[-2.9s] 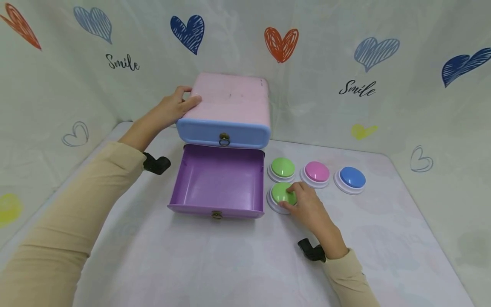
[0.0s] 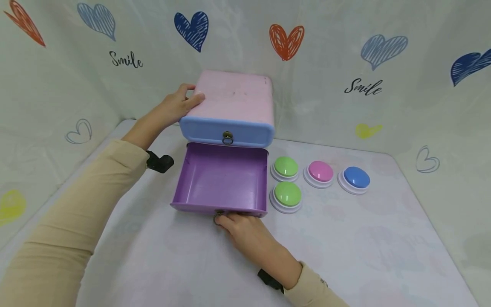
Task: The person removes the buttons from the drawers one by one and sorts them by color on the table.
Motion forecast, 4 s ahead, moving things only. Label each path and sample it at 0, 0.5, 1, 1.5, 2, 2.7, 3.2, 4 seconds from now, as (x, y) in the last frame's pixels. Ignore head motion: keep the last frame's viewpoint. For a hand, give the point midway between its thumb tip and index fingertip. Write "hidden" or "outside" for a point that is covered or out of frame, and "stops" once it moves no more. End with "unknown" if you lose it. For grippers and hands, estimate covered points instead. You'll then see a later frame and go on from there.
purple drawer with ring pull: (222, 180) (222, 181) (222, 180) (222, 177) (222, 174) (224, 170) (225, 164) (227, 156)
right hand: (216, 227) (215, 228) (215, 226) (215, 219) (215, 212) (216, 202) (219, 188) (221, 170)

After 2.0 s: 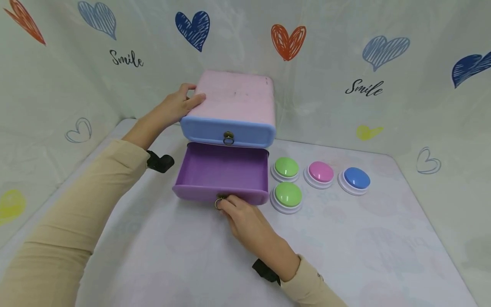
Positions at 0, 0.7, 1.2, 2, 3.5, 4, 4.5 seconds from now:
purple drawer with ring pull: (223, 174) (225, 170) (226, 164) (227, 156) stops
right hand: (216, 212) (217, 202) (220, 188) (222, 170) (226, 168) (230, 181) (225, 184)

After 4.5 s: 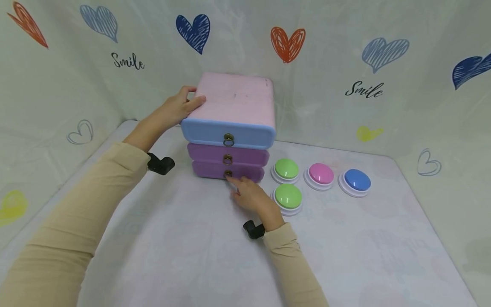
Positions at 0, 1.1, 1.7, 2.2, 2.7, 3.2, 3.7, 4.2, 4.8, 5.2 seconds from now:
purple drawer with ring pull: (228, 172) (227, 172) (228, 173) (228, 174) (227, 177) (226, 181) (226, 186) (224, 190) (223, 196) (223, 197)
right hand: (225, 186) (226, 185) (226, 184) (226, 186) (228, 194) (225, 202) (224, 212) (223, 224) (221, 234) (223, 237)

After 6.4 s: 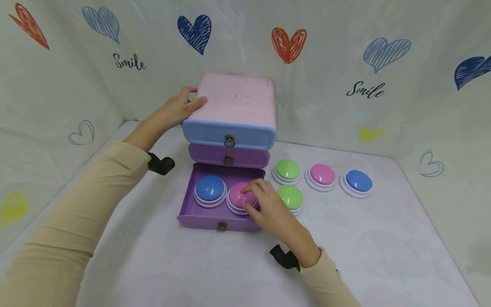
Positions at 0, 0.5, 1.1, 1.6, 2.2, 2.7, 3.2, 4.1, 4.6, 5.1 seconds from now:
pink push button: (242, 198) (241, 199) (243, 196) (243, 197) (242, 198) (251, 189) (282, 189) (328, 201) stops
right hand: (240, 202) (239, 203) (238, 200) (236, 200) (236, 200) (246, 192) (280, 192) (324, 205) stops

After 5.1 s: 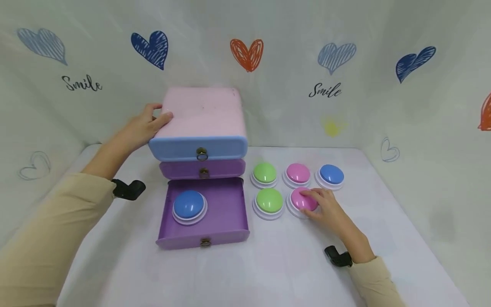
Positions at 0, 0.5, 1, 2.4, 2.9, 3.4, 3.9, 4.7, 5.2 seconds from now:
right hand: (301, 203) (300, 204) (301, 203) (209, 210) (186, 214) (179, 215) (178, 215) (182, 214) (189, 213)

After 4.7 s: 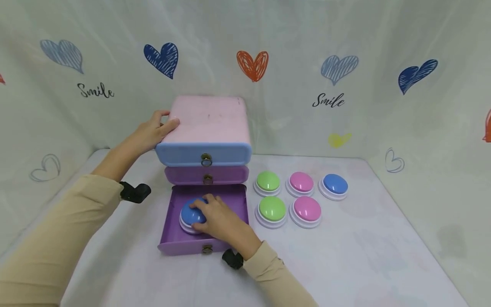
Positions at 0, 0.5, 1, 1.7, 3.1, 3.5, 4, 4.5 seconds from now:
blue push button: (196, 216) (200, 214) (208, 212) (243, 204) (341, 206) (340, 209) stops
right hand: (186, 218) (193, 216) (200, 214) (238, 207) (339, 205) (338, 207) (339, 207) (323, 200)

